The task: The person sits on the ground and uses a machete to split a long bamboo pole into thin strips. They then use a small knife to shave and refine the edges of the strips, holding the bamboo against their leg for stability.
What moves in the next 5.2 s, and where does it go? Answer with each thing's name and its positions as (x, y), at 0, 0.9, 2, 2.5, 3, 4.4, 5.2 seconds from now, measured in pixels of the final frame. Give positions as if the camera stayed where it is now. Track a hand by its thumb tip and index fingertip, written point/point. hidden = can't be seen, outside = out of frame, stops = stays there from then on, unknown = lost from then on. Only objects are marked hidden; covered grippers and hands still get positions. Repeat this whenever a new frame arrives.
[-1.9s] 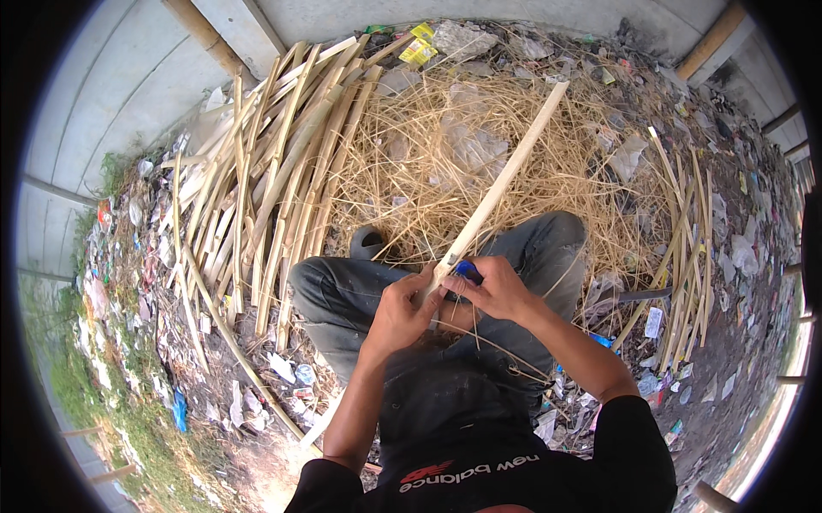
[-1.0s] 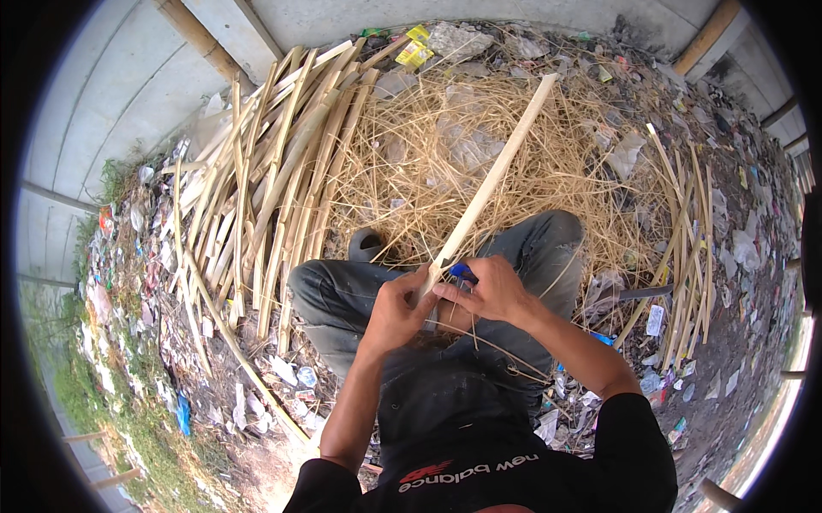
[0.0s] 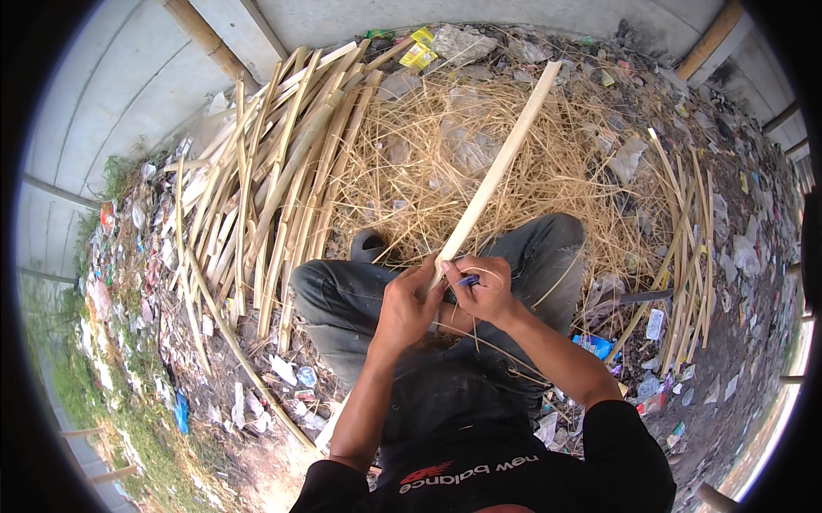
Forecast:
long flat bamboo strip: (442, 263) (414, 250) (413, 263) (416, 305) (453, 266) (525, 306) (521, 310)
small blue-handled knife: (467, 280) (429, 260) (438, 249) (635, 135) (553, 191) hidden (557, 313)
left hand: (440, 285)/(431, 256) (418, 270)/(401, 245) (413, 298)/(401, 273) (387, 362)/(386, 339) (453, 279)/(452, 296) (531, 314)/(526, 310) (510, 324)/(509, 319)
right hand: (444, 271)/(453, 275) (426, 274)/(444, 265) (446, 238)/(467, 238) (629, 131)/(619, 154) (557, 199)/(550, 202) (541, 304)/(547, 325) (556, 294)/(562, 327)

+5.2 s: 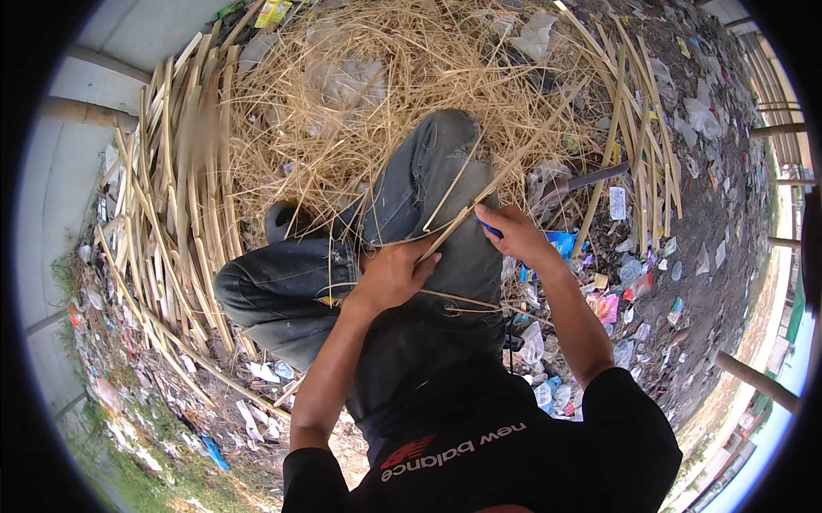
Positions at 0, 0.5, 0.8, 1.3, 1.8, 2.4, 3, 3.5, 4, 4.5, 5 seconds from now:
long flat bamboo strip: (443, 236) (454, 235) (455, 236) (455, 232) (448, 231) (433, 237) (436, 239) (442, 231) (453, 227) stops
small blue-handled knife: (488, 227) (516, 212) (503, 196) (522, 187) (522, 170) (575, 128) hidden hidden (495, 208) (491, 213) (494, 226)
left hand: (435, 256)/(434, 250) (452, 255)/(452, 255) (453, 252)/(452, 240) (444, 251)/(443, 237) (431, 258)/(425, 254) (385, 281)/(393, 264) (376, 292)/(380, 283) (416, 263)/(414, 256) (414, 263)/(420, 237) stops
right hand: (479, 206)/(500, 240) (499, 216)/(511, 232) (505, 198)/(507, 214) (522, 191)/(521, 207) (521, 177)/(528, 194) (566, 134)/(568, 157) (499, 193)/(504, 208) (492, 197)/(501, 212) (505, 202)/(512, 220) (488, 215)/(496, 231) (489, 211)/(498, 245)

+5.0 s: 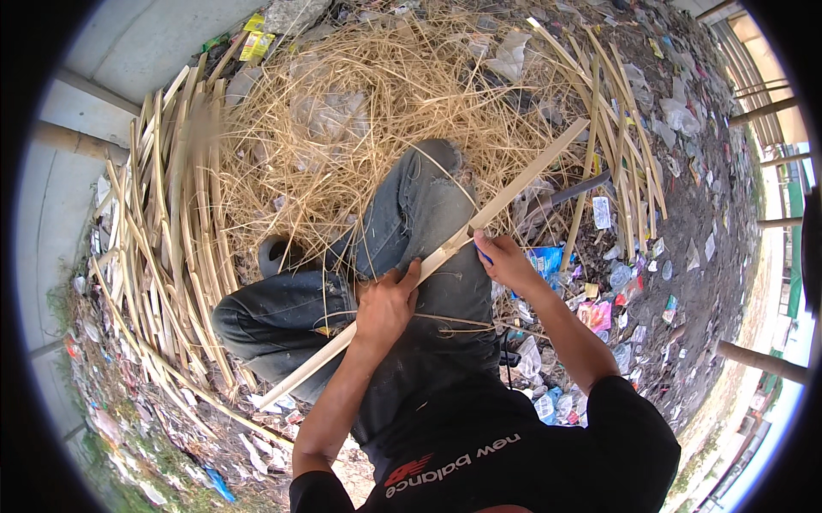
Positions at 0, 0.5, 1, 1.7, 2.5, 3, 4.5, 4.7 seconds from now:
small blue-handled knife: (480, 248) (473, 240) (475, 252) (477, 252) (500, 232) (479, 248) hidden hidden
left hand: (409, 289)/(416, 261) (414, 290)/(418, 261) (417, 289)/(420, 261) (422, 289)/(423, 260) (434, 277)/(426, 258) (433, 273)/(424, 253) (66, 179)/(72, 184) (123, 88)/(125, 83)
right hand: (474, 234)/(486, 265) (473, 239)/(486, 270) (457, 258)/(474, 268) (454, 269)/(479, 275) (465, 251)/(486, 253) (472, 254)/(475, 244) (531, 202)/(542, 200) (530, 202)/(539, 197)

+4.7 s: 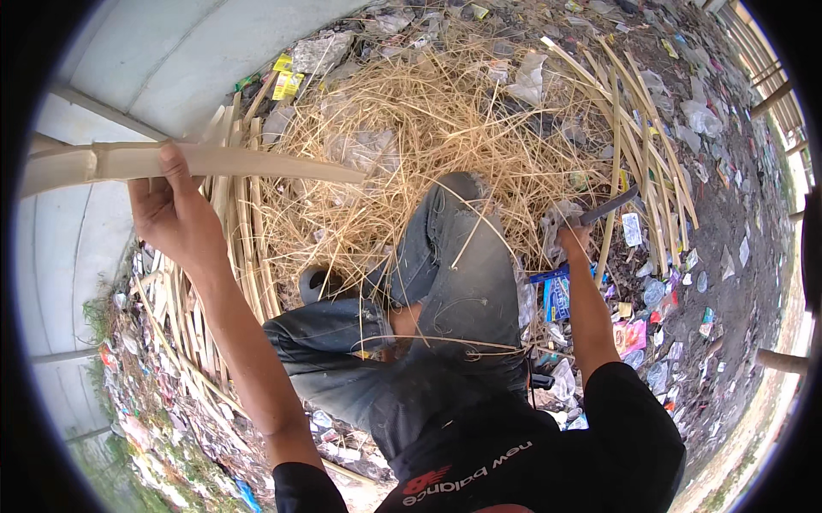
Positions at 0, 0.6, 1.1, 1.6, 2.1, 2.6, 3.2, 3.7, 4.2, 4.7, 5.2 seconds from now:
long flat bamboo strip: (98, 162) (130, 122) (158, 75) (159, 84) (165, 69) (161, 74) (157, 78) (157, 79) (150, 77) (132, 93) (125, 108)
machete: (601, 209) (607, 204) (461, 28) (490, 43) (242, 198) (237, 182) (242, 200) (242, 174) (198, 175) (299, 186) (335, 201)
left hand: (166, 145)/(167, 138) (125, 108)/(132, 97) unknown
right hand: (560, 224)/(570, 218) (593, 217)/(591, 226) (487, 144)/(470, 100) (482, 233)/(456, 156) (366, 298)/(349, 244) (364, 265)/(360, 216) (359, 268)/(355, 230) (337, 254)/(338, 221) (303, 251)/(307, 222) (345, 232)/(352, 224) (368, 242)/(375, 241)

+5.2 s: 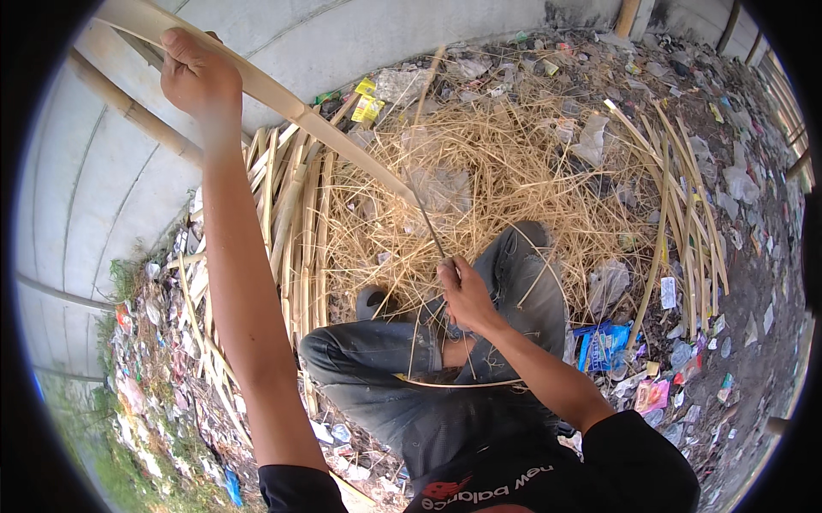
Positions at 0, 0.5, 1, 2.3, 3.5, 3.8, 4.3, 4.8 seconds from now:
long flat bamboo strip: (247, 77) (238, 84) (219, 226) (512, 320) (513, 321) (513, 321) (511, 319) (503, 323)
small blue-handled knife: hidden hidden hidden (636, 319) (555, 311) (536, 320) (551, 302) (540, 314)
machete: (428, 224) (420, 232) (601, 188) (652, 245) stops
left hand: (163, 31)/(212, 33) (154, 48)/(201, 50) (137, 244)/(156, 233) (474, 371)/(482, 374) (508, 335)/(491, 336) (509, 334)/(492, 335) (502, 335)/(488, 335) (478, 345)/(466, 344)
right hand: (441, 270)/(445, 271) (442, 293)/(448, 286) (585, 271)/(598, 251) (630, 324)/(639, 313) (557, 325)/(566, 318) (536, 329)/(549, 334) (548, 311)/(563, 320) (544, 317)/(560, 322)

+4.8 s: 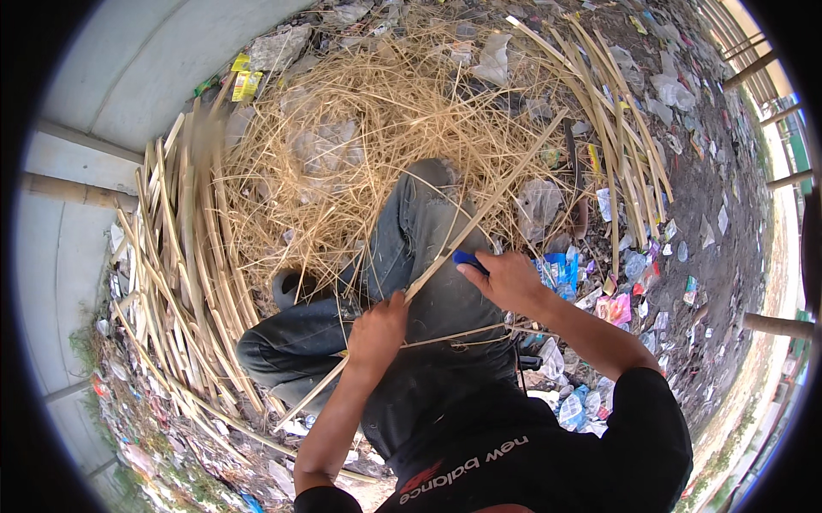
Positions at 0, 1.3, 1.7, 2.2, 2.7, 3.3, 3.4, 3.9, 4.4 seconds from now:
long flat bamboo strip: (424, 277) (424, 285) (410, 295) (397, 307) (389, 309) (384, 310) (377, 314) (384, 314) (385, 310)
small blue-handled knife: (462, 258) (469, 254) (521, 197) (546, 170) (569, 162) (563, 163) (527, 192) (547, 184) (530, 186)
left hand: (403, 307)/(391, 309) (400, 312)/(399, 294) (392, 319)/(388, 290) (369, 338)/(369, 303) (358, 342)/(360, 307) (361, 343)/(348, 318) (356, 349)/(339, 326) (368, 344)/(350, 323) (365, 342)/(349, 321)
right hand: (467, 262)/(487, 261) (476, 258)/(493, 260) (514, 208)/(526, 219) (542, 178)/(550, 189) (559, 170)/(567, 183) (552, 173)/(561, 190) (532, 198)/(545, 206) (543, 195)/(552, 210) (523, 199)/(534, 215)

